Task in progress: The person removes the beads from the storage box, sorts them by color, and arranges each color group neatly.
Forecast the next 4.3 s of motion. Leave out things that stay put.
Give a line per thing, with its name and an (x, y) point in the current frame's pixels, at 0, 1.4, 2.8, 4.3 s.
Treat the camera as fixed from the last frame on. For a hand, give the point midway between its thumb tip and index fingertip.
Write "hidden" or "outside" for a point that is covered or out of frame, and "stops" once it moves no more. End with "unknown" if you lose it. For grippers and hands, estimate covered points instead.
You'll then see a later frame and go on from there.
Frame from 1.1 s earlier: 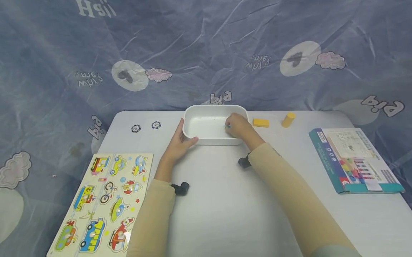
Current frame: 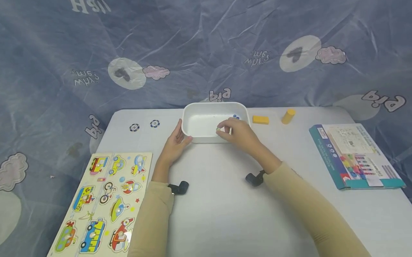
green glass bead: (218, 129) (197, 162) stops
right hand: (222, 131) (200, 163) (230, 126) (210, 149)

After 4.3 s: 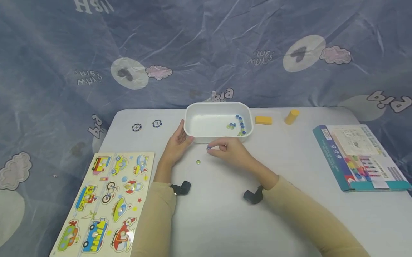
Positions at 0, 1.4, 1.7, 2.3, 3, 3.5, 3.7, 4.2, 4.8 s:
blue glass bead: (209, 148) (196, 174) stops
green glass bead: hidden hidden hidden hidden hidden (221, 122) (216, 128) (209, 156) (207, 160)
right hand: (212, 149) (199, 175) (205, 167) (229, 124) (233, 126) (225, 123) (221, 130) (213, 156) (211, 162)

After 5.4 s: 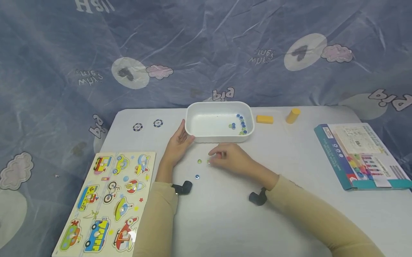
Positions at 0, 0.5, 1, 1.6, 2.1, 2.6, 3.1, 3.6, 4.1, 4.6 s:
blue glass bead: (233, 126) (233, 126) (233, 126) (228, 123) (224, 121) (216, 144) (209, 173) (207, 177) stops
right hand: (214, 158) (237, 123) (235, 120) (237, 124) (228, 121) (220, 146) (213, 174) (210, 179) (211, 177) (218, 137)

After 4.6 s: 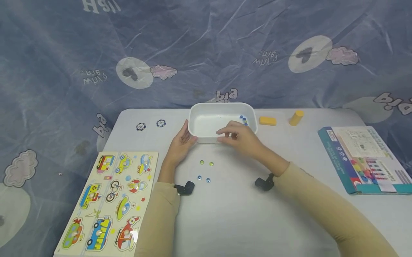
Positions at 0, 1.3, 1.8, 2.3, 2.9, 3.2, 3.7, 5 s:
green glass bead: hidden hidden hidden hidden (212, 132) (218, 149) (221, 163) (222, 165)
right hand: (222, 138) (213, 140) (204, 140) (203, 136) (216, 134) (222, 151) (225, 164) (227, 165)

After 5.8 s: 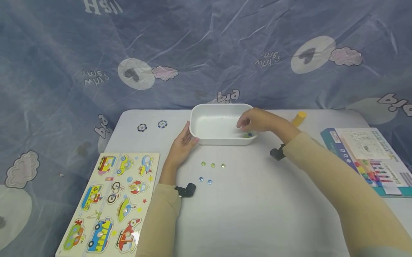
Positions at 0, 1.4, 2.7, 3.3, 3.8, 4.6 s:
green glass bead: hidden (236, 130) (232, 165) stops
right hand: (245, 130) (241, 132) (236, 166) (237, 170) (237, 170) (241, 133)

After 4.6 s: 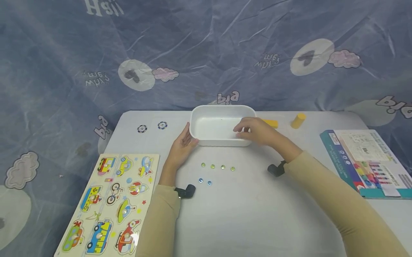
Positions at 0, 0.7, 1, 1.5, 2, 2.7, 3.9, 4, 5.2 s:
blue glass bead: hidden hidden hidden hidden (222, 129) (222, 162) (219, 181) stops
right hand: (241, 135) (238, 139) (232, 140) (225, 143) (227, 131) (228, 163) (223, 183) (223, 182) (231, 139)

